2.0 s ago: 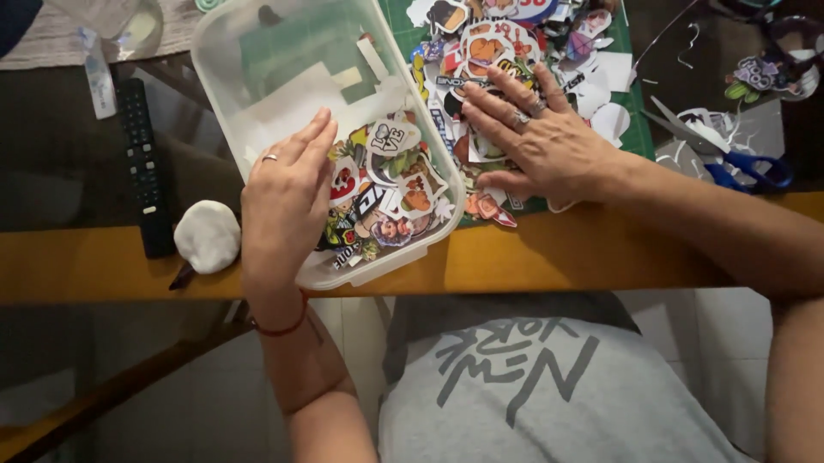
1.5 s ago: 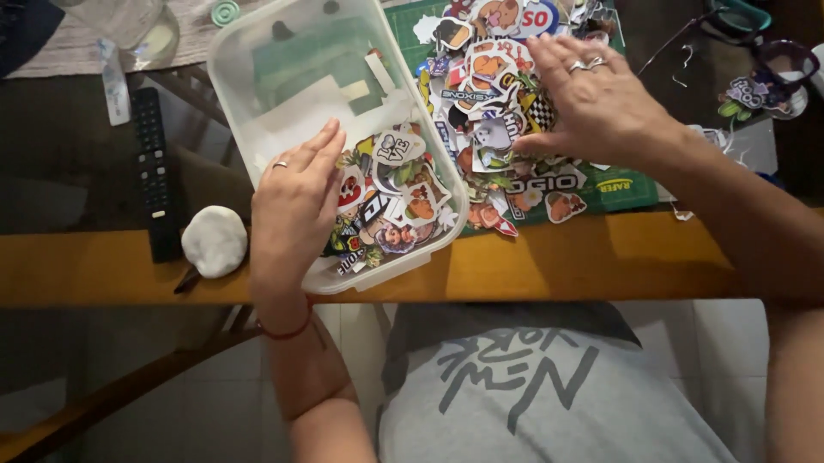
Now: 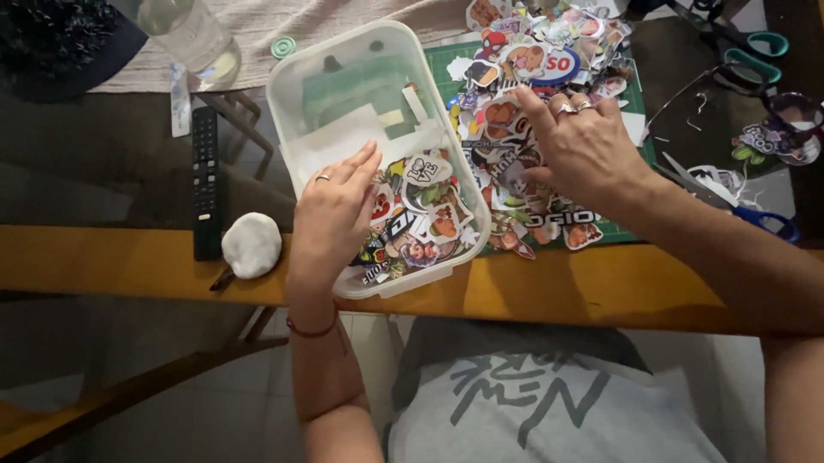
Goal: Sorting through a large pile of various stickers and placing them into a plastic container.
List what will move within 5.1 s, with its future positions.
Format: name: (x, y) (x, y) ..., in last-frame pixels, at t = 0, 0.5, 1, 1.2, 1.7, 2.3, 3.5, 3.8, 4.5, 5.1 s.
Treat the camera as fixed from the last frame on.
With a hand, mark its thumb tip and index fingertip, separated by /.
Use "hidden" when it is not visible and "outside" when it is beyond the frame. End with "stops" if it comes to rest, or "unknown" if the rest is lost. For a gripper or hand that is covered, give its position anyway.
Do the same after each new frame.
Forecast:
bunch of assorted stickers: (521, 152) (527, 150) (530, 151) (533, 150) (533, 152) (542, 135) (398, 122) (391, 110) (391, 127) (390, 130)
long dark SixSixOne sticker: (484, 144) hidden hidden hidden hidden hidden (340, 106) (339, 80) (337, 108) (337, 109)
lime green and black cartoon sticker: hidden hidden hidden hidden hidden hidden (371, 140) (359, 118) (359, 142) (356, 202)
green Sunstar lettering sticker: hidden hidden hidden hidden (561, 194) (574, 171) (433, 158) (418, 155) (423, 168) (422, 168)
black and white ring-shaped sticker: hidden hidden hidden hidden hidden (536, 125) (399, 103) (395, 89) (391, 106) (391, 109)
left hand: (375, 187)/(379, 151) (377, 188)/(383, 152) (377, 187)/(382, 153) (378, 188)/(383, 153) (378, 188)/(383, 152) (376, 187)/(380, 150) (374, 179)/(360, 155) (350, 169)/(326, 119) (340, 141)/(334, 145) (352, 229)/(347, 215)
right hand: (513, 184)/(522, 90) (541, 168)/(522, 98) (530, 175)/(534, 116) (527, 178)/(522, 113) (526, 178)/(525, 128) (550, 139)/(537, 110) (409, 121)/(394, 69) (400, 107)/(398, 59) (395, 123)/(392, 71) (395, 123)/(390, 76)

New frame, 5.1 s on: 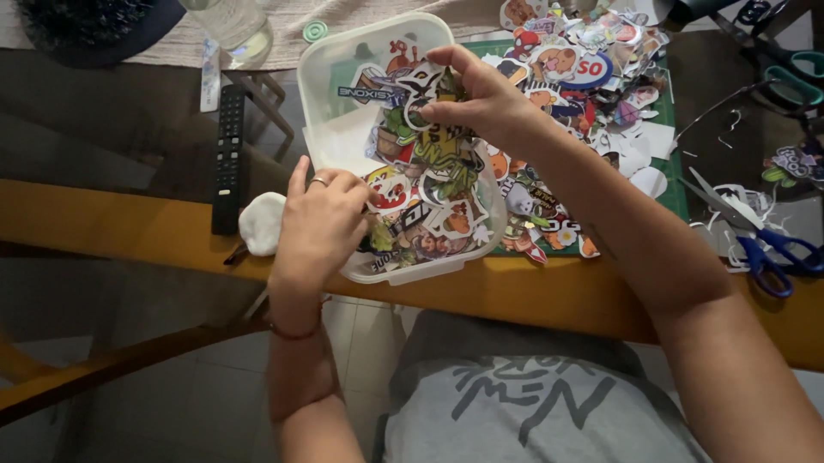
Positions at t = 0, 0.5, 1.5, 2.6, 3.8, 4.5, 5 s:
bunch of assorted stickers: (418, 120) (421, 134) (421, 133) (418, 131) (423, 133) (399, 121) (374, 114)
long dark SixSixOne sticker: (368, 94) (367, 121) (326, 138) (387, 228) (387, 228) hidden hidden
lime green and black cartoon sticker: (379, 188) (372, 236) stops
green Sunstar lettering sticker: (445, 161) (453, 178) (456, 177) (453, 174) (451, 177) (426, 171) (395, 173)
yellow checkered Bardahl sticker: (443, 132) (447, 147) (449, 148) (444, 146) (443, 150) (417, 143) (395, 125)
black and white ring-shaped sticker: (420, 99) (416, 114) (418, 120) (416, 116) (415, 118) (390, 104) (366, 106)
left hand: (371, 215)/(367, 202) (347, 131)/(334, 96) (288, 160)/(297, 150) (347, 115)/(344, 106) (370, 209)/(364, 208) (374, 127)/(374, 97) (363, 135)/(350, 94)
right hand: (423, 114)/(422, 66) (424, 133)/(414, 81) (425, 139)/(413, 85) (427, 130)/(414, 81) (424, 136)/(412, 85) (391, 121)/(393, 70) (412, 102)/(407, 62)

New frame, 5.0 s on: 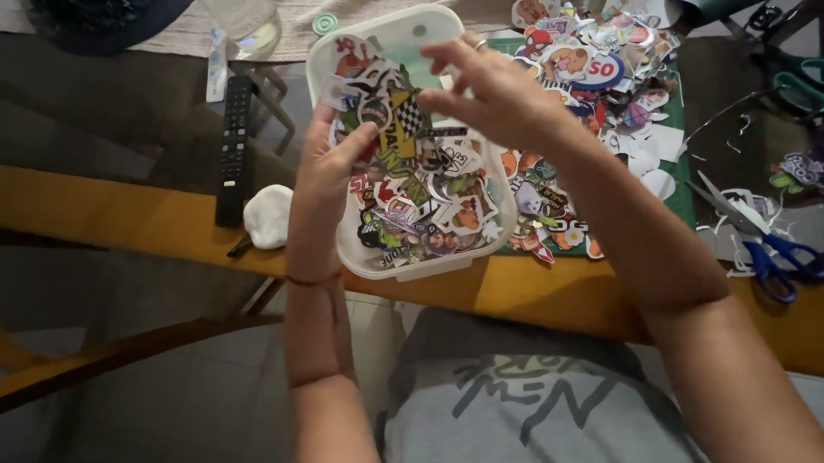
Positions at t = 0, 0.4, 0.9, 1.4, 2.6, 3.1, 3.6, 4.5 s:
bunch of assorted stickers: (382, 109) (370, 110) (370, 99) (362, 102) (362, 104) (361, 105) (364, 100) (361, 98)
green Sunstar lettering sticker: (402, 170) (398, 174) (398, 156) stops
yellow checkered Bardahl sticker: (404, 121) (394, 119) (394, 110) (384, 105) stops
black and white ring-shaped sticker: (375, 100) (363, 101) (362, 90) (352, 88) stops
left hand: (372, 130)/(359, 89) (362, 127)/(340, 79) (363, 116)/(337, 73) (353, 112)/(322, 73) stops
right hand: (423, 98)/(418, 58) (464, 134)/(474, 137) (465, 151)/(458, 155) (450, 184)/(470, 195) (456, 201)/(454, 192) (461, 205)/(457, 195) (452, 190)/(458, 202) (454, 197)/(441, 190)

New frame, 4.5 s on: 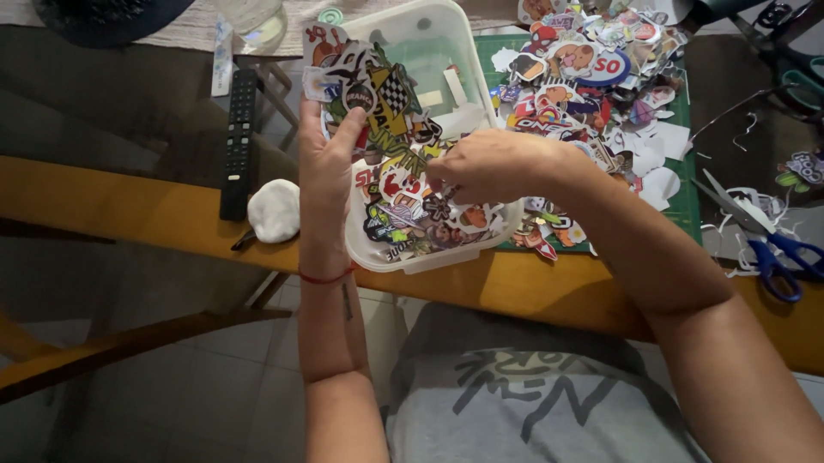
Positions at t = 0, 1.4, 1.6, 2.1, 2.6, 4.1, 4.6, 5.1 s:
bunch of assorted stickers: (367, 94) (366, 100) (365, 98) (367, 97) (366, 93) (385, 100) (369, 92) (372, 95)
green Sunstar lettering sticker: (399, 152) (397, 152) (398, 151) (399, 152) (399, 153) (409, 228) stops
yellow checkered Bardahl sticker: (390, 103) (389, 103) (387, 101) (391, 101) (391, 101) (408, 125) (437, 110) (464, 196)
black and white ring-shaped sticker: (357, 84) (358, 86) (356, 84) (358, 84) (357, 85) (384, 95) (374, 91) (368, 91)
left hand: (359, 109)/(328, 69) (359, 110)/(333, 70) (357, 108)/(334, 72) (358, 110)/(331, 72) (359, 110)/(339, 75) (379, 118)/(356, 71) (371, 120)/(339, 70) (368, 112)/(338, 68)
right hand: (459, 194)/(446, 187) (449, 173)/(444, 174) (445, 154)/(475, 176) (484, 178)/(482, 174) (428, 163)/(480, 161) (417, 107)/(435, 74) (462, 88)/(464, 76) (462, 151)/(458, 154)

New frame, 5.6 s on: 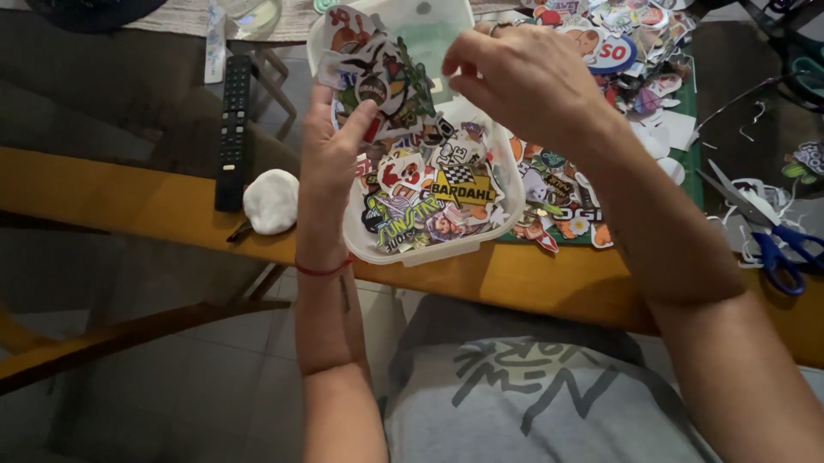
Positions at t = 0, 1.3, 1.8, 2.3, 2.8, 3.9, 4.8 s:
bunch of assorted stickers: (373, 80) (403, 97) (408, 99) (409, 100) (385, 84) (372, 78) (379, 92)
black and white ring-shaped sticker: (372, 76) (410, 101) (416, 98) (444, 37) (446, 152) (392, 211) (391, 221)
red and green tomato sticker: hidden hidden hidden (417, 111) (400, 91) (379, 78) (388, 88)
left hand: (372, 103)/(352, 58) (404, 120)/(393, 69) (402, 117)/(394, 69) (399, 115)/(386, 66) (379, 104)/(355, 59) (363, 93)/(342, 64) (372, 102)/(354, 69)
right hand: (452, 78)/(451, 67) (425, 89)/(436, 73) (429, 86)/(421, 60) (459, 30)/(464, 20) (458, 133)/(450, 132) (394, 187)/(403, 187) (467, 173)/(451, 172)

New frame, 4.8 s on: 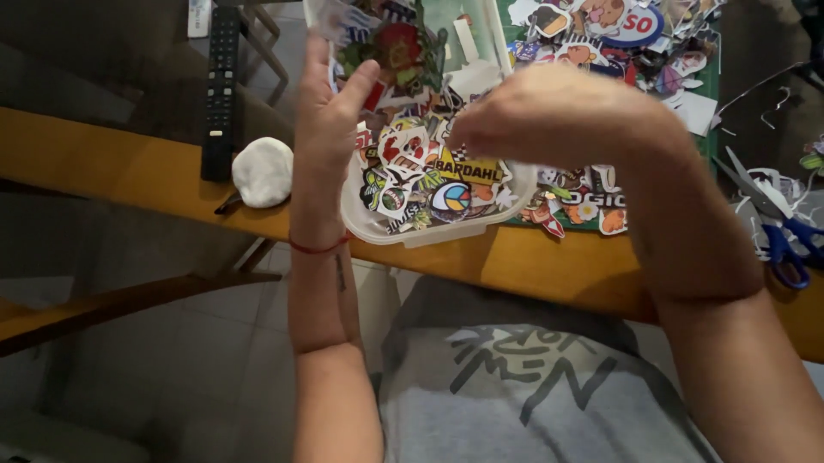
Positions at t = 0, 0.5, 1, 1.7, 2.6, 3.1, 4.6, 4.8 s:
bunch of assorted stickers: (384, 51) (406, 59) (410, 73) (383, 59) (381, 59) (380, 58) (382, 54) (395, 57)
black and white ring-shaped sticker: (393, 197) (393, 197) (393, 197) (393, 197) (399, 207) (388, 180) (400, 212) (400, 212)
red and green tomato sticker: (394, 48) (418, 65) (414, 20) (443, 205) stops
left hand: (375, 63)/(356, 24) (394, 73)/(382, 21) (401, 79)/(382, 21) (372, 59)/(352, 20) (372, 58)/(346, 17) (370, 56)/(344, 10) (368, 57)/(340, 8) (388, 74)/(367, 18)
right hand: (476, 147)/(458, 146) (439, 64)/(443, 12) (451, 32)/(459, 30) (464, 184)/(470, 182) (409, 177)/(421, 170) (401, 162)/(386, 159) (428, 187)/(401, 186) (454, 123)/(439, 115)

